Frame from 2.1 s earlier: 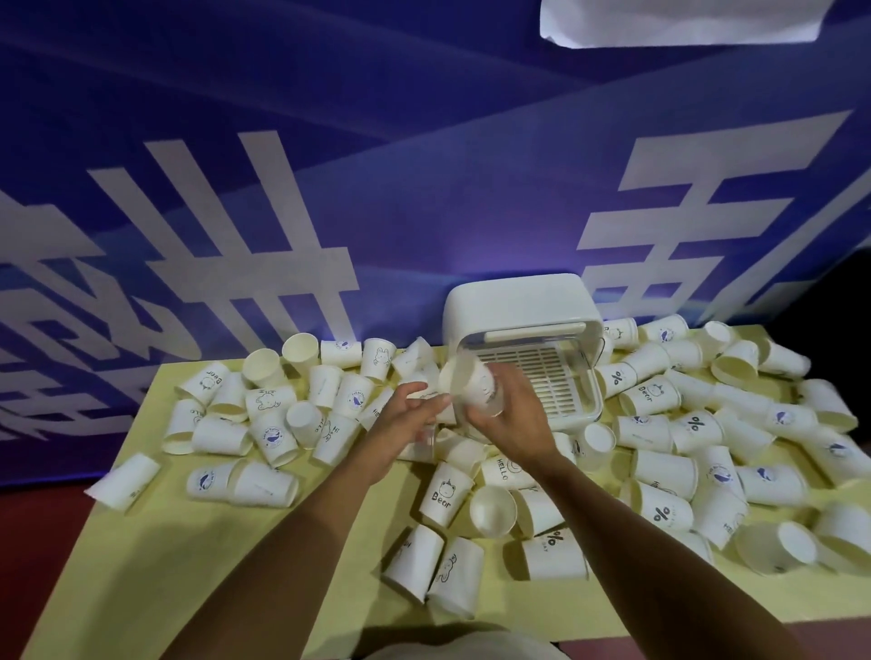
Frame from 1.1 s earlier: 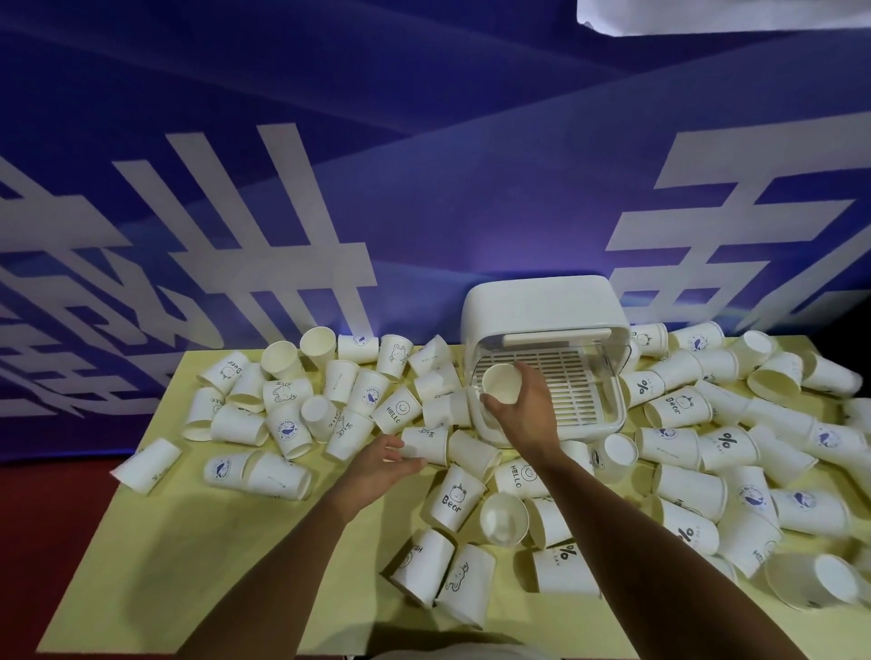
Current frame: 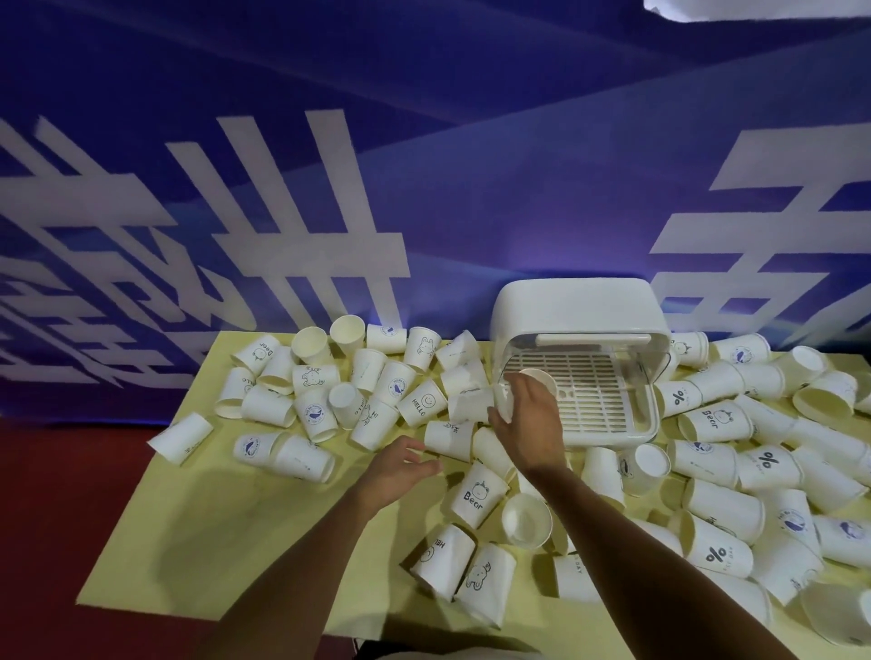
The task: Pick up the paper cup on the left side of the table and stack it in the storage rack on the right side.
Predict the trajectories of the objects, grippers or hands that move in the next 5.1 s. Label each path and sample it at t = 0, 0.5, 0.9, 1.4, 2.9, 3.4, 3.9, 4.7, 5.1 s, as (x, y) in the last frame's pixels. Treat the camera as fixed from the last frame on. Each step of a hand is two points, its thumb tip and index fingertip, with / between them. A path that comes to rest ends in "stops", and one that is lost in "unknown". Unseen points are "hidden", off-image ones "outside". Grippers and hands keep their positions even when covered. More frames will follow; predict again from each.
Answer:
white paper cup: (303, 460) (303, 460) (299, 458) (301, 468) (536, 370) (532, 385) (535, 378) hidden hidden
paper cup with blue logo: (257, 448) (257, 448) (247, 448) (266, 458) (447, 431) (452, 423) (501, 404) (543, 367) (534, 384)
left hand: (443, 461)/(427, 448) (338, 472)/(319, 468) (254, 475)/(238, 456) (257, 480)/(265, 436) (451, 452)/(438, 421) (459, 442)/(444, 411) (504, 436)/(492, 395) (446, 451)/(442, 423) (444, 456)/(442, 431)
right hand: (492, 410)/(507, 380) (384, 443)/(397, 411) (308, 465)/(320, 435) (298, 482)/(315, 454) (520, 390)/(553, 366) (521, 398)/(550, 378) (491, 416)/(513, 390) (525, 380)/(557, 349) (521, 392)/(560, 366)

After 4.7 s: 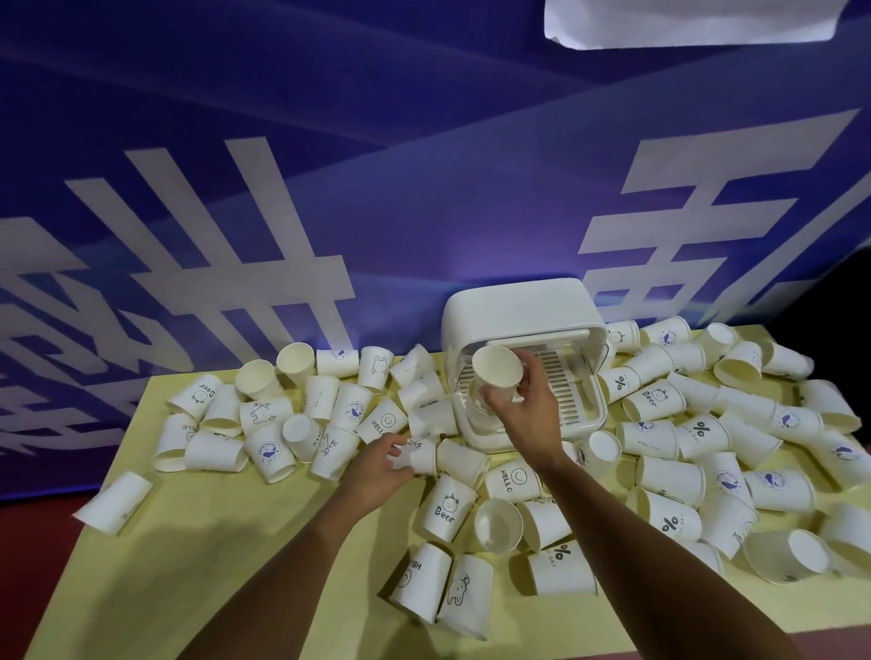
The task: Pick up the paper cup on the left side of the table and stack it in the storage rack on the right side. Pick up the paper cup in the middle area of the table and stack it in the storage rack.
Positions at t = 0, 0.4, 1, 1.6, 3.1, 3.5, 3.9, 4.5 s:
stack of paper cups: (485, 401) (485, 401) (486, 403) (483, 373) (479, 367) stops
paper cup with blue logo: (497, 373) (491, 390) (487, 391) (485, 362) hidden hidden hidden hidden
white paper cup with small print: (113, 502) (113, 502) (113, 502) (113, 502) (113, 502) (114, 494) (140, 498) (184, 470)
paper cup with percent sign: (215, 452) (215, 452) (215, 452) (215, 452) (215, 452) (206, 452) (204, 464) (252, 442)
left hand: (413, 469)/(406, 441) (412, 474)/(406, 449) (416, 480)/(411, 455) (418, 481)/(411, 456) (229, 506)/(216, 492) (124, 508)/(93, 491) (147, 516)/(117, 499) (199, 481)/(158, 483)
right hand: (482, 388)/(508, 354) (480, 399)/(512, 369) (469, 412)/(503, 376) (469, 386)/(497, 358) (266, 468)/(291, 431) (191, 478)/(207, 436) (198, 479)/(203, 447) (239, 467)/(267, 427)

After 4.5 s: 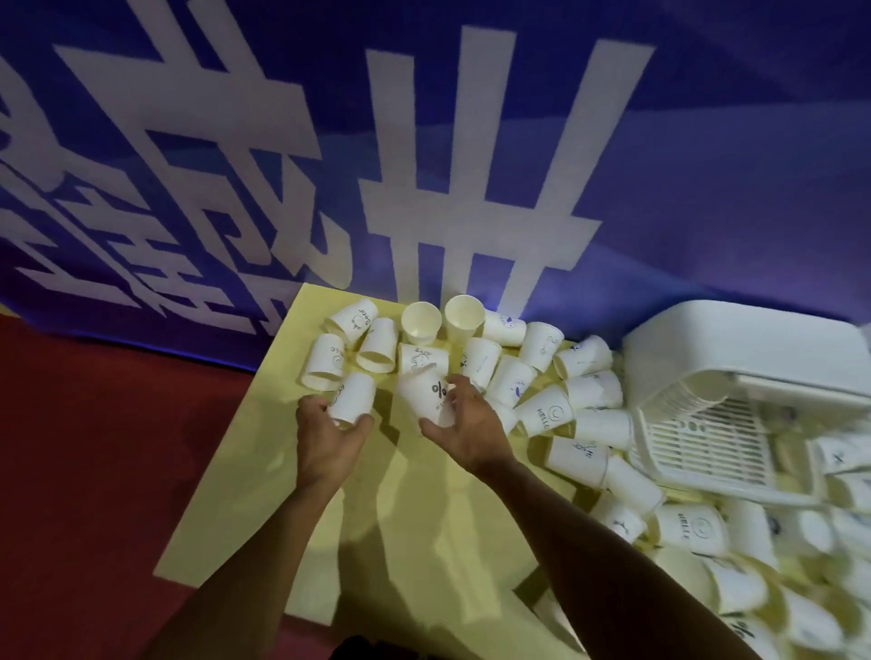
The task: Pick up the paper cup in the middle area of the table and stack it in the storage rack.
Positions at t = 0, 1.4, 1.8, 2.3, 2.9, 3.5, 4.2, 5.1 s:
white paper cup with small print: (351, 400) (570, 443) (575, 446) (575, 447) (648, 458) (746, 436) (687, 441) (688, 444)
paper cup with percent sign: (427, 396) (713, 443) (703, 448) (705, 445) (745, 462) (745, 462) hidden hidden
left hand: (369, 419)/(330, 407) (606, 469)/(585, 421) (614, 472)/(591, 422) (611, 472)/(586, 420) (682, 474)/(645, 427) (622, 469)/(602, 449) (590, 463)/(575, 451) (393, 432)/(364, 417)
right hand: (419, 422)/(446, 385) (688, 460)/(721, 434) (677, 462)/(709, 429) (673, 456)/(708, 429) (660, 492)/(681, 446) (734, 456)/(787, 429) (681, 454)/(712, 425) (432, 442)/(449, 413)

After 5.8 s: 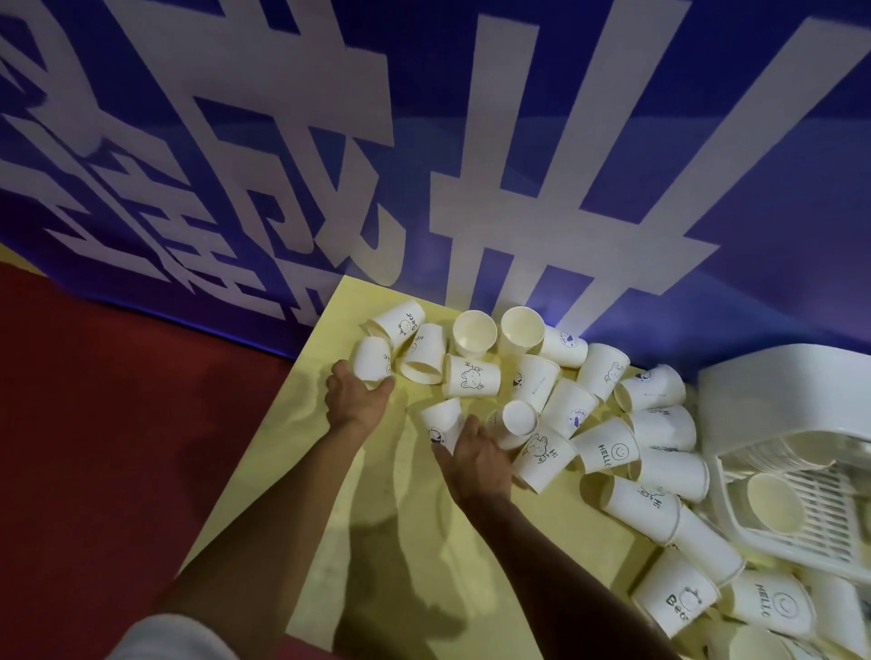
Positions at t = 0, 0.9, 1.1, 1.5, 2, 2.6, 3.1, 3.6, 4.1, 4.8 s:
white paper cup with doodle: (372, 361) (430, 376) (496, 384) (614, 430) (645, 491) (695, 490) (728, 512) (807, 483) (768, 487) (771, 501)
paper cup with blue logo: (444, 425) (544, 448) (640, 465) (857, 540) (863, 516) outside outside hidden hidden hidden
left hand: (392, 380)/(345, 366) (450, 395)/(402, 363) (514, 404)/(469, 366) (638, 458)/(609, 405) (674, 519)/(646, 458) (750, 528)/(705, 468) (799, 563)/(749, 491) (690, 530)/(663, 489) (651, 526)/(636, 495) (484, 457)/(465, 433)
right hand: (436, 433)/(466, 426) (528, 475)/(554, 441) (614, 489)/(646, 463) (795, 552)/(857, 527) (803, 521)/(863, 498) (772, 566)/(795, 506) (766, 573)/(790, 517) (823, 529)/outside (777, 514)/(834, 480) (537, 450)/(556, 406)

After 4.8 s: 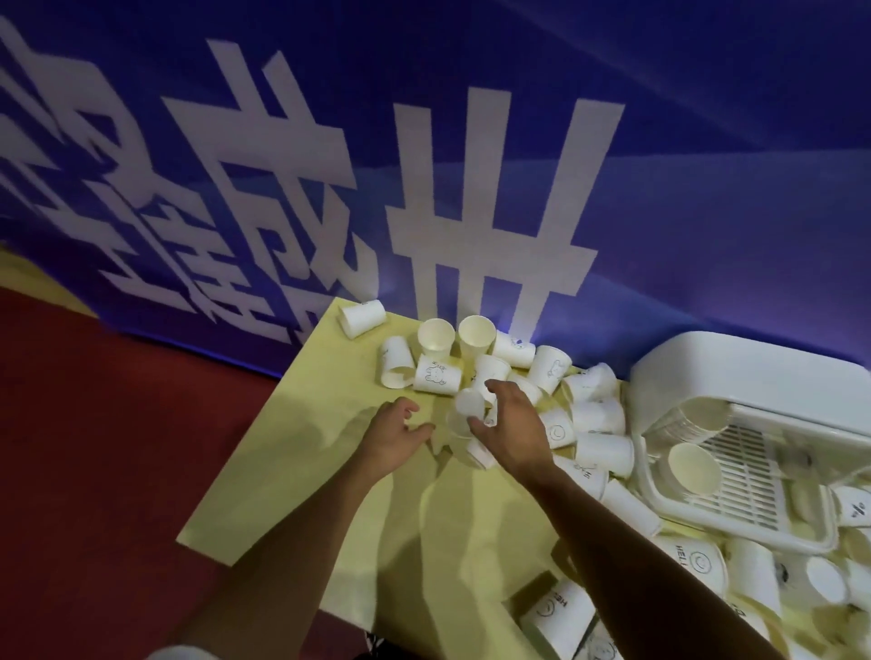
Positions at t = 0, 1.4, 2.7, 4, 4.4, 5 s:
paper cup with bear drawing: (362, 318) (360, 324) (567, 403) (669, 453) (759, 461) (711, 467)
white paper cup with black print: (396, 362) (385, 362) (676, 432) (731, 465) hidden hidden
left hand: (429, 427)/(417, 411) (368, 346)/(351, 317) (577, 420)/(555, 386) (677, 454)/(647, 418) (644, 447)/(617, 435) (603, 489)/(590, 472)
right hand: (469, 417)/(487, 384) (371, 376)/(391, 356) (655, 450)/(702, 419) (649, 477)/(669, 432) (711, 473)/(767, 444) (683, 479)/(747, 451)

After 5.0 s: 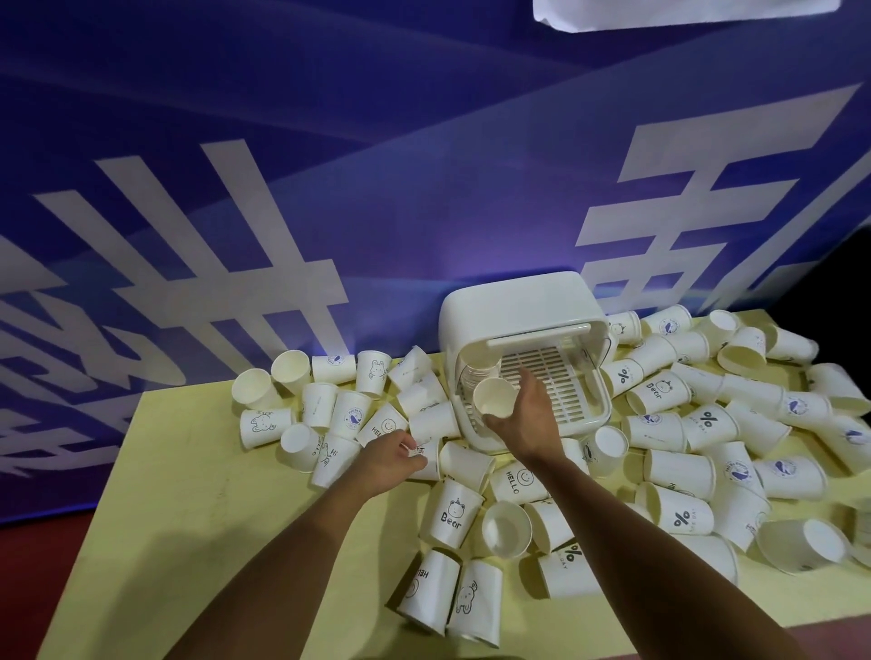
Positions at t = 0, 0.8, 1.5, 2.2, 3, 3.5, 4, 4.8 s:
white paper cup: (505, 529) (504, 527) (524, 430) (496, 394) (495, 404) (495, 404) hidden hidden
paper cup with Bear lettering: (453, 513) (461, 515) (454, 497) (432, 450) (466, 428) (515, 379) (492, 397) (495, 399)
left hand: (424, 459)/(416, 448) (476, 520)/(445, 489) (461, 501)/(442, 479) (440, 455)/(421, 436) (475, 443)/(459, 414) (440, 481)/(431, 448) (428, 486)/(413, 442) (419, 496)/(416, 459)
right hand: (483, 417)/(521, 372) (485, 558)/(503, 491) (507, 433)/(533, 399) (480, 409)/(508, 370) (465, 422)/(482, 399) (492, 393)/(521, 358) (481, 416)/(503, 384) (485, 460)/(494, 445)

